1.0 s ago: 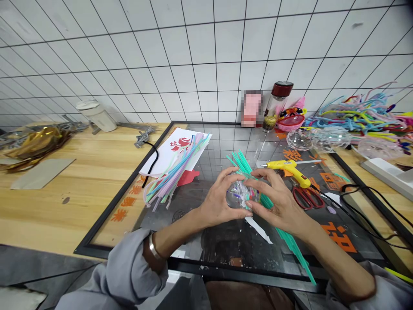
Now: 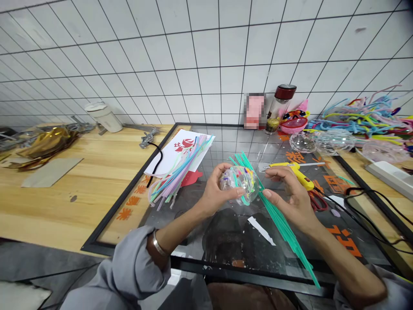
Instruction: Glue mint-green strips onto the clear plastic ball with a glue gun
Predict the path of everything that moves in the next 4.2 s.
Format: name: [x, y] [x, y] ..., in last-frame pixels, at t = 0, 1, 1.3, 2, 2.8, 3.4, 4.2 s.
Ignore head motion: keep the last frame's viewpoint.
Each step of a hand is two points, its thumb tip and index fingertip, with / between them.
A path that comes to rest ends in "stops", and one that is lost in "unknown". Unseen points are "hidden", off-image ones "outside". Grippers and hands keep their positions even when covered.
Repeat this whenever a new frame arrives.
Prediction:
clear plastic ball: [239, 183] [232, 176] [232, 176] [237, 178] [239, 183] [244, 193] [247, 199]
left hand: [246, 191]/[232, 170] [216, 161]/[235, 166] [216, 162]/[237, 168] [230, 168]/[229, 168] [243, 185]/[232, 170] [254, 211]/[246, 181] [254, 215]/[251, 187]
right hand: [263, 190]/[265, 176] [265, 195]/[252, 187] [261, 196]/[249, 183] [250, 203]/[243, 192] [250, 206]/[243, 196] [263, 202]/[258, 186] [253, 206]/[250, 187]

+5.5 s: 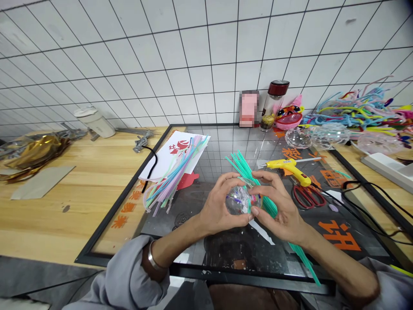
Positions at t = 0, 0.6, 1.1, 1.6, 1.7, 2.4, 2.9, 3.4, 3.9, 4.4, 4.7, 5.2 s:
clear plastic ball: [243, 200] [230, 183] [240, 194] [238, 191] [239, 192] [232, 185] [236, 190] [239, 191] stops
mint-green pipe cleaner: hidden hidden hidden [245, 213] [288, 204] [248, 256] stops
left hand: [251, 215]/[246, 187] [236, 191]/[225, 169] [248, 210]/[237, 179] [246, 206]/[234, 177] [246, 206]/[234, 177] [238, 194]/[228, 171] [241, 201]/[234, 177] [246, 203]/[238, 177] [248, 207]/[240, 179] stops
right hand: [253, 206]/[250, 196] [252, 160]/[245, 161] [235, 171]/[237, 173] [269, 160]/[262, 161] [282, 156]/[276, 156] [270, 182]/[261, 177] [282, 167]/[292, 168] [289, 173]/[299, 175] [283, 178]/[295, 179] stops

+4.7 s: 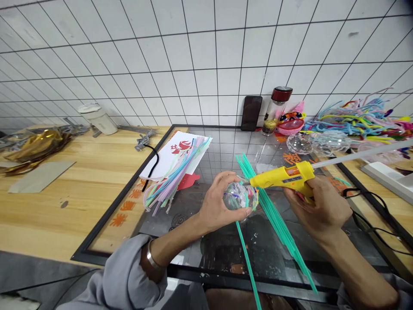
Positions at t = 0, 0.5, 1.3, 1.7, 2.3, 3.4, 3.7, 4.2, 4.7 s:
right hand: [285, 182]/[297, 185] [286, 182]/[296, 183] [289, 183]/[297, 186] [289, 185]/[298, 186] [288, 186]/[297, 186] [289, 186]/[300, 185] [290, 188]/[299, 184] stops

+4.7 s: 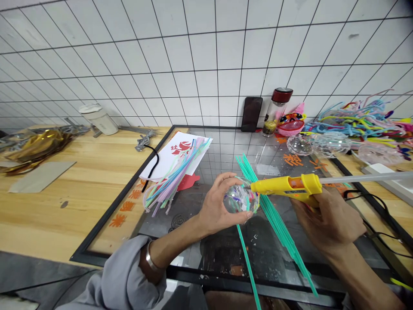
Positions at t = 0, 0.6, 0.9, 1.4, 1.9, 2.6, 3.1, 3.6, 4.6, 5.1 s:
clear plastic ball: [241, 200] [240, 198] [240, 198] [233, 185] [219, 171] [223, 174] [234, 186] [235, 189] [239, 195] [240, 199]
yellow glue gun: [295, 186] [295, 187] [307, 176] [287, 173] stops
mint-green pipe cleaner: [248, 263] [248, 263] [248, 263] [248, 263] [245, 260] [333, 165] [313, 217] [306, 222] [294, 228] [289, 234]
left hand: [248, 214]/[243, 186] [247, 212]/[241, 184] [247, 212]/[241, 184] [239, 197]/[229, 173] [226, 178]/[211, 157] [232, 183]/[217, 161] [243, 199]/[233, 174] [243, 201]/[235, 175] [248, 208]/[241, 181] [251, 215]/[244, 185]
right hand: [292, 189]/[300, 188] [293, 191]/[301, 192] [294, 184]/[307, 190] [283, 176]/[293, 182] [235, 212]/[224, 207] [299, 164]/[301, 163] [290, 211]/[291, 217] [282, 214]/[282, 219] [273, 212]/[272, 205] [264, 203]/[253, 201]

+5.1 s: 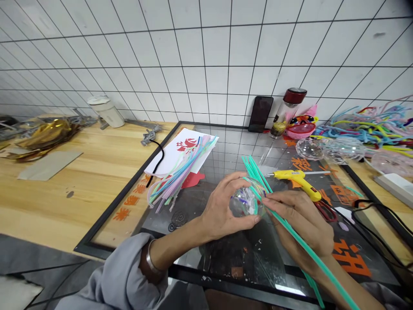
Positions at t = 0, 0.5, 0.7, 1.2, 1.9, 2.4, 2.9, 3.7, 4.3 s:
mint-green pipe cleaner: [303, 245] [304, 246] [295, 249] [289, 254] [290, 256] stops
right hand: [272, 208]/[262, 205] [271, 208]/[260, 205] [272, 213]/[259, 207] [269, 216]/[256, 209] [266, 214]/[260, 208] [264, 214]/[259, 208] [262, 213]/[257, 208] stops

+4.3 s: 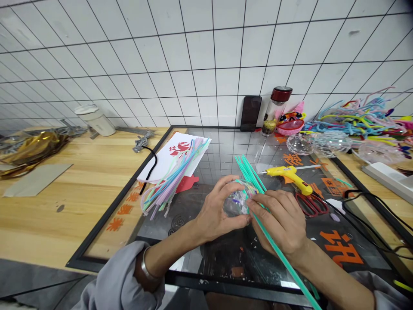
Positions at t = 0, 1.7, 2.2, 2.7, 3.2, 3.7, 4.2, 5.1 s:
mint-green pipe cleaner: [279, 252] [270, 235] [275, 241] [277, 243] [290, 253] [324, 245] [311, 254] [279, 256]
left hand: [248, 217]/[246, 191] [246, 208]/[239, 183] [246, 206]/[240, 182] [247, 207]/[241, 182] [248, 209]/[243, 186] [249, 211]/[244, 186] [249, 210]/[244, 186] [247, 207]/[240, 185]

